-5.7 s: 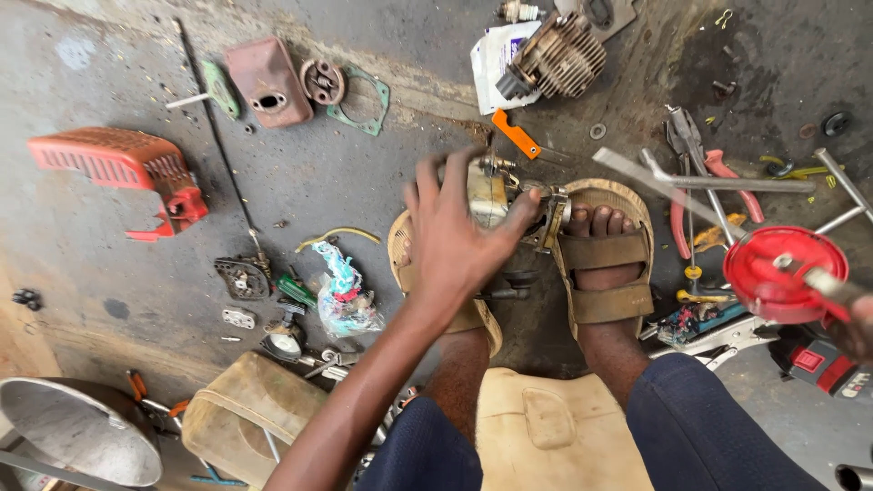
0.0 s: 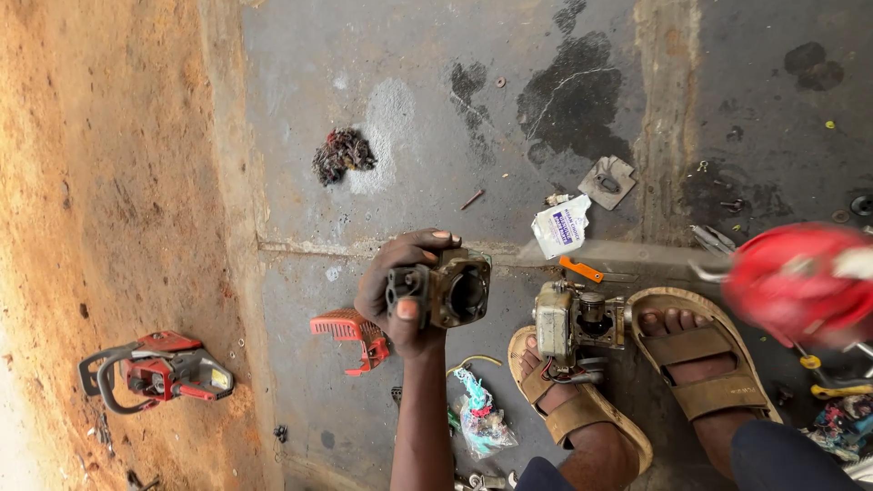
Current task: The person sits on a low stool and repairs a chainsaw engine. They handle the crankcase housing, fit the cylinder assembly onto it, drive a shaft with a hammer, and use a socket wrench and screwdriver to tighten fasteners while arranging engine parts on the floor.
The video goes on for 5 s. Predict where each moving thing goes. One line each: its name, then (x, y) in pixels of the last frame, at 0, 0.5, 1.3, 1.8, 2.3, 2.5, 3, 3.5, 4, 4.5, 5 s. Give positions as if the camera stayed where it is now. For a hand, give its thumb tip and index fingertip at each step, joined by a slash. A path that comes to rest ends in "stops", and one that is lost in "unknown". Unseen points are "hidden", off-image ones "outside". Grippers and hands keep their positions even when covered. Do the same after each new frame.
finned engine cylinder: (443, 292) (449, 309) (495, 298) (492, 300) (480, 314) (480, 297) (490, 299) (488, 297) (468, 295) (511, 303) (650, 334)
left hand: (413, 303)/(432, 259) (410, 326)/(438, 273) (509, 301)/(502, 257) (517, 302)/(501, 261) (502, 315)/(485, 272) (503, 298)/(482, 262) (514, 297)/(496, 261) (513, 294)/(495, 256) (490, 294)/(469, 256) (465, 277)/(512, 260) (625, 332)/(640, 286)

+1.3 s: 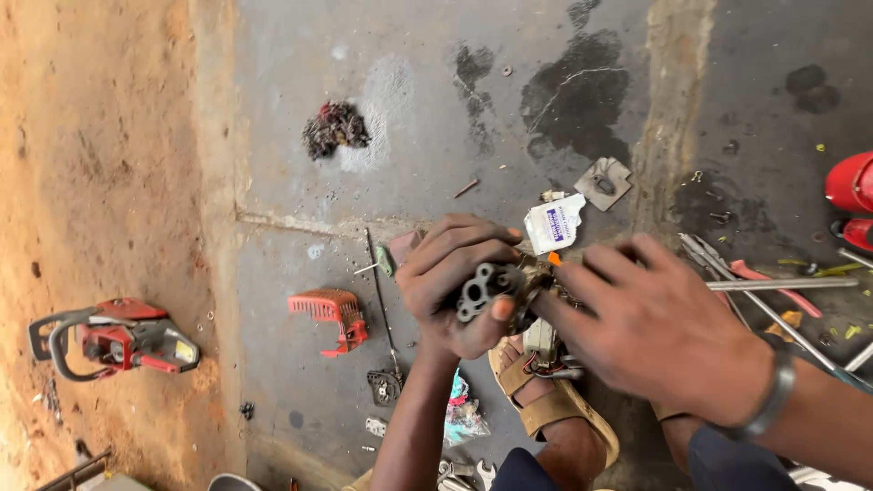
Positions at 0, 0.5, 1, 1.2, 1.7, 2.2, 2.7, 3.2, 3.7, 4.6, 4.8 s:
finned engine cylinder: (496, 291) (492, 291) (479, 306) (478, 288) (488, 290) (486, 287) (467, 286) (509, 294) (643, 326) (676, 257) (647, 259)
metal crankcase housing: (550, 341) (550, 341) (550, 341) (550, 341) (550, 341) (550, 341) (550, 341) (550, 341) (550, 341) (541, 354) (531, 335)
left hand: (513, 295)/(504, 247) (518, 294)/(502, 251) (503, 308)/(485, 262) (503, 290)/(481, 251) (513, 288)/(496, 251) (512, 285)/(495, 245) (490, 285)/(468, 244) (463, 266)/(510, 249) (624, 326)/(639, 279) (675, 350)/(593, 323) (639, 325)/(584, 315)
right hand: (571, 335)/(546, 299) (558, 369)/(496, 287) (523, 373)/(496, 337) (538, 291)/(528, 279) (515, 351)/(515, 331) (522, 357)/(491, 331) (577, 291)/(522, 264) (645, 220)/(566, 170) (677, 274)/(580, 237) (672, 309)/(649, 204) (657, 309)/(614, 211)

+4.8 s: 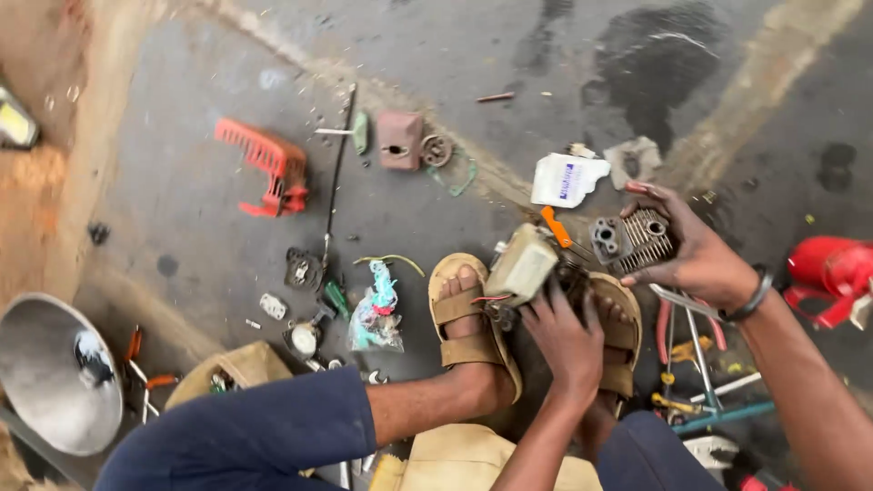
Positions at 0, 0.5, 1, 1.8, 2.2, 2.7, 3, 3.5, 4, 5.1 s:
finned engine cylinder: (634, 240) (592, 251) (606, 265) (598, 295) (597, 299) stops
left hand: (591, 298)/(546, 275) (577, 296)/(558, 283) (563, 304)/(556, 285) (548, 308)/(553, 284) (542, 315)/(551, 285) (554, 317)/(553, 285) (549, 315)/(552, 287) stops
right hand: (624, 287)/(623, 186) (607, 288)/(573, 222) (616, 296)/(580, 234) (607, 316)/(599, 262) (604, 320)/(599, 271) (604, 325)/(599, 269) stops

